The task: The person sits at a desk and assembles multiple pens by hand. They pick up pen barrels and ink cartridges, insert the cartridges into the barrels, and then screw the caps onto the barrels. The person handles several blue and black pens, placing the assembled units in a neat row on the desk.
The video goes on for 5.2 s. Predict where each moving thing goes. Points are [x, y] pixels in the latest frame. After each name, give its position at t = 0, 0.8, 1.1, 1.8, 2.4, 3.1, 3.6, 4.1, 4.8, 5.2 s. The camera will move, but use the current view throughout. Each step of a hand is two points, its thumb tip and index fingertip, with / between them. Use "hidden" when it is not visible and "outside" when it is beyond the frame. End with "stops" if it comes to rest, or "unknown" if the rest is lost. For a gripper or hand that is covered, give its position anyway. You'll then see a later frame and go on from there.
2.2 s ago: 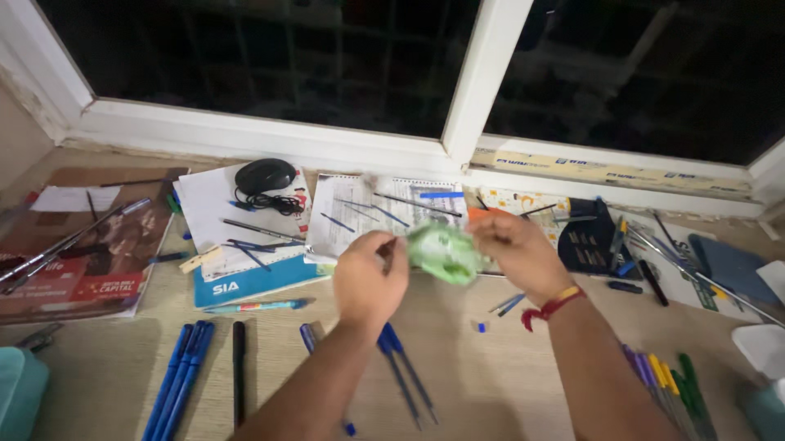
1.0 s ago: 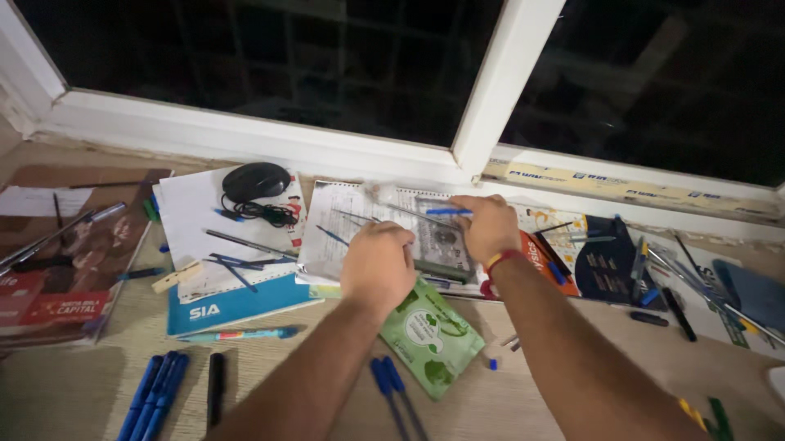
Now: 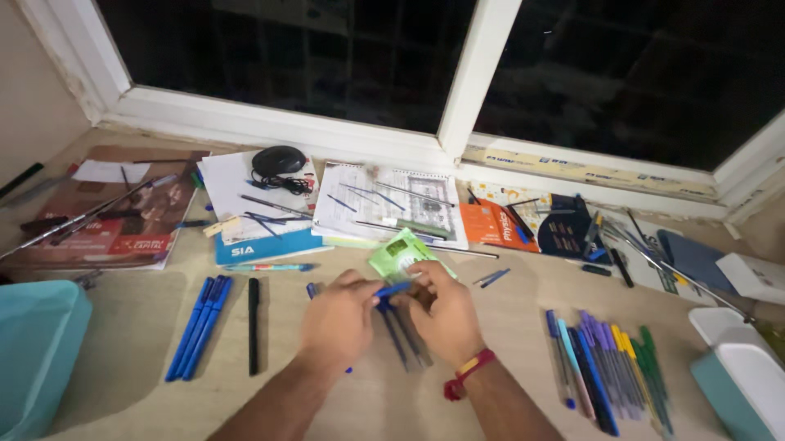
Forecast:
blue pen barrel: [392, 290] [320, 309] [315, 325] [297, 308] [296, 314] [182, 283] [88, 283] [86, 281] [280, 335] [297, 402]
dark pen grip with blue tip: [193, 224] [193, 224] [193, 224] [193, 224] [193, 224] [193, 224] [193, 224] [177, 235] [340, 299] [324, 307]
left hand: [372, 301]/[382, 285] [334, 328]/[333, 304] [325, 322]/[327, 308] [316, 329]/[324, 304] [326, 340]/[326, 309] [201, 292]/[205, 272] [137, 296]/[146, 290] [138, 290]/[146, 289] [309, 326]/[297, 327] [308, 347]/[311, 330]
right hand: [400, 301]/[410, 273] [411, 330]/[422, 298] [398, 349]/[394, 329] [352, 354]/[341, 331] [345, 342]/[343, 323] [285, 282]/[286, 279] [196, 251]/[197, 245] [186, 237]/[172, 220] [329, 310]/[338, 295] [312, 315]/[320, 301]

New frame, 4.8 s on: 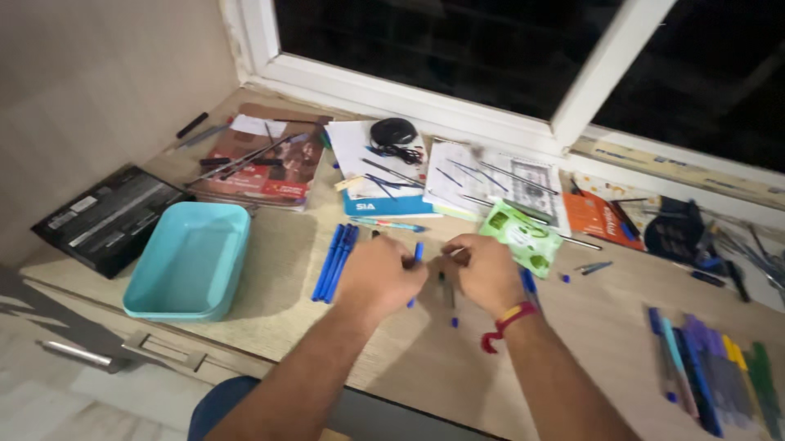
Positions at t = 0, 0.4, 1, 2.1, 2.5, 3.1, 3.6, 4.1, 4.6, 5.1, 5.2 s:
blue pen barrel: [416, 267] [416, 323] [412, 284] stops
dark pen grip with blue tip: [453, 252] [440, 255] [422, 260] stops
dark ink refill: [298, 121] [298, 121] [298, 121] [297, 105] [299, 83] [415, 203] [435, 268] [426, 265] [430, 287] stops
left hand: [424, 270]/[410, 270] [415, 289]/[417, 277] [387, 245]/[367, 242] [276, 120]/[274, 117] [282, 111]/[282, 108] [399, 237]/[396, 233] [400, 280]/[399, 270] [399, 280]/[400, 269] [425, 261]/[409, 253] [401, 237]/[396, 232] [386, 229]/[383, 226]
right hand: [438, 261]/[446, 250] [420, 263]/[427, 253] [400, 224]/[412, 224] [306, 97]/[301, 93] [311, 93]/[306, 86] [422, 224]/[422, 206] [437, 284]/[439, 278] [427, 281]/[429, 274] [450, 268]/[455, 266] [459, 254]/[460, 253] [461, 251]/[463, 251]

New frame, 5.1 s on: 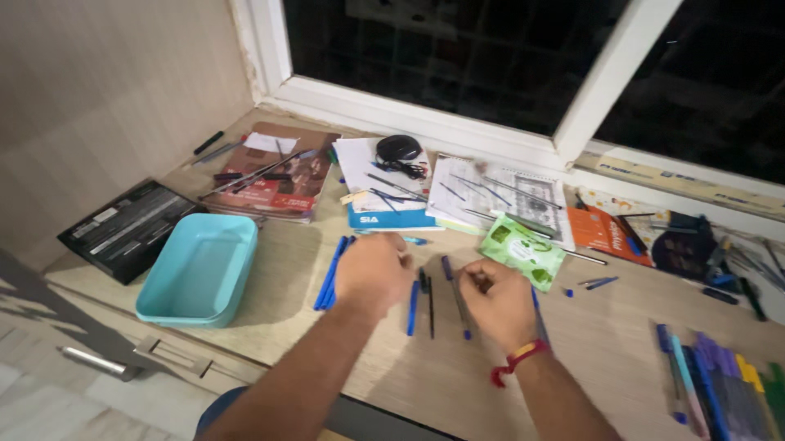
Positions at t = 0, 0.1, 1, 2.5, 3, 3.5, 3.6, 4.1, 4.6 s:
blue pen cap: hidden hidden hidden [691, 284] [487, 297] [445, 310] [455, 310] [468, 297] [465, 297]
left hand: [406, 259]/[401, 254] [391, 251]/[389, 248] [583, 297]/[580, 286] [636, 304]/[634, 290] [427, 295]/[424, 280] [411, 309]/[410, 284] [415, 309]/[414, 285] [430, 309]/[424, 287] [427, 306]/[421, 284]
right hand: [463, 276]/[465, 275] [466, 273]/[468, 272] [645, 304]/[651, 295] [673, 281]/[685, 274] [484, 308]/[482, 276] [446, 327]/[440, 290] [455, 328]/[451, 294] [474, 314]/[466, 284] [455, 287]/[449, 281]

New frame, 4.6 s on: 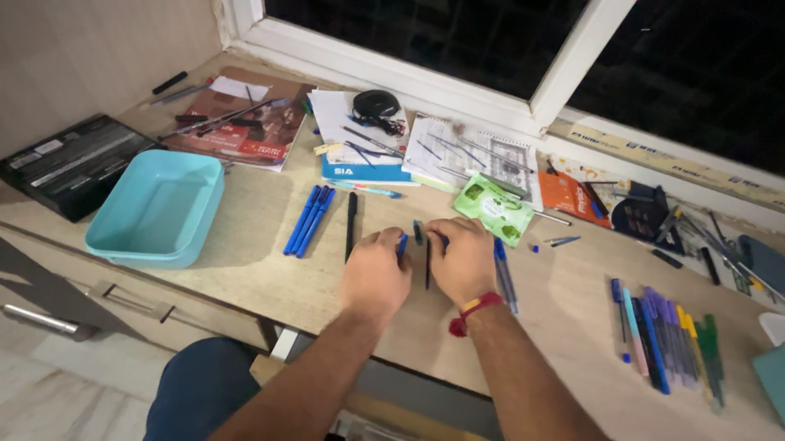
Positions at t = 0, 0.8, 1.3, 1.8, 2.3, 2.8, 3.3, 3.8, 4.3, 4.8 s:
blue pen barrel: [401, 247] [405, 238] [416, 246] [422, 252] [425, 250] [427, 252] [408, 231] [423, 241] [432, 247] [433, 249]
dark pen grip with blue tip: [418, 233] [418, 233] [418, 233] [418, 233] [418, 233] [418, 233] [440, 232] [461, 232] [494, 231] [461, 242]
dark ink refill: [428, 263] [446, 231] [470, 240] [487, 236] [490, 244] [477, 242] [416, 211] [443, 228] [459, 238] hidden
left hand: [405, 253]/[400, 232] [398, 253]/[398, 239] [417, 257]/[408, 242] [416, 262]/[415, 248] [410, 260]/[415, 247] [411, 262]/[417, 250] [407, 244]/[402, 227] [416, 252]/[417, 237] [417, 258]/[422, 245] [413, 257]/[424, 244]
right hand: [433, 235]/[428, 229] [443, 241]/[450, 236] [475, 229]/[473, 211] [478, 233]/[466, 234] [479, 239]/[467, 243] [463, 241]/[453, 240] [421, 265]/[413, 247] [463, 242]/[463, 228] [485, 233]/[485, 225] [452, 246]/[451, 239]

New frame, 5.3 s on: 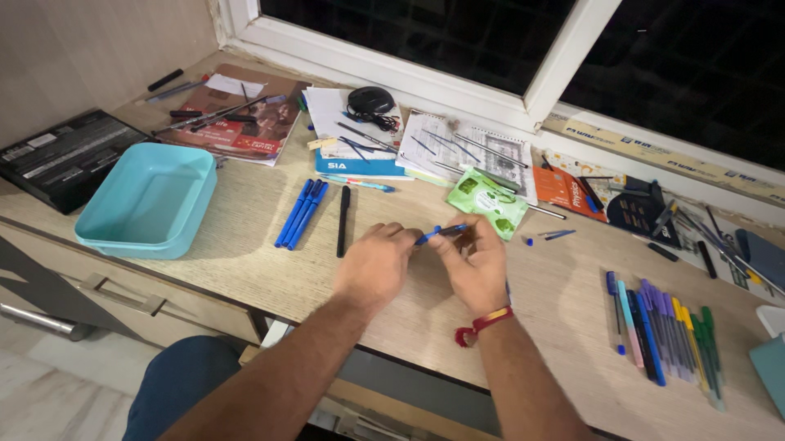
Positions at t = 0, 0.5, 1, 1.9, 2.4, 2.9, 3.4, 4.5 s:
blue pen barrel: [423, 240] [423, 238] [425, 238] [425, 240] [424, 245] [413, 218] [419, 224] [425, 233]
dark pen grip with blue tip: [453, 230] [450, 229] [454, 230] [451, 231] [455, 237] [431, 198] [445, 219] hidden
blue pen cap: [440, 242] [440, 242] [440, 242] [440, 242] [440, 242] [443, 238] [478, 226] [458, 231]
left hand: [409, 246]/[417, 238] [411, 247]/[416, 239] [411, 247]/[416, 238] [412, 250]/[418, 239] [414, 253]/[416, 245] [410, 232]/[407, 221] [406, 234]/[410, 221] [414, 234]/[411, 231]
right hand: [434, 238]/[448, 218] [445, 234]/[471, 199] [449, 235]/[478, 198] [449, 238]/[474, 198] [450, 238]/[472, 222] [439, 246]/[452, 221] [472, 232]/[486, 206] [457, 238]/[471, 209]

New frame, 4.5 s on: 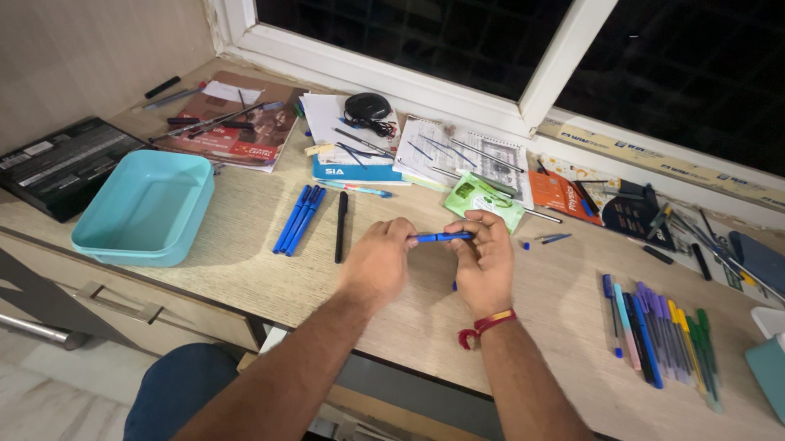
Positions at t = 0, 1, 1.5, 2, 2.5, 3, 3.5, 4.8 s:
blue pen barrel: [423, 238] [422, 229] [405, 223] [293, 202] [272, 202] [278, 200] stops
blue pen cap: [455, 236] [448, 221] [421, 215] [308, 191] [289, 192] [299, 192] stops
left hand: [412, 239]/[408, 236] [404, 239]/[412, 227] [398, 245]/[407, 233] [284, 215]/[292, 210] [272, 215]/[279, 206] [275, 219]/[283, 205] [279, 205]/[275, 188] [280, 160]/[285, 156]
right hand: [455, 242]/[469, 214] [481, 230]/[509, 206] [450, 234]/[461, 210] [342, 218]/[342, 209] [325, 211]/[324, 202] [317, 214]/[319, 202] [328, 207]/[332, 191] [333, 131]/[337, 121]

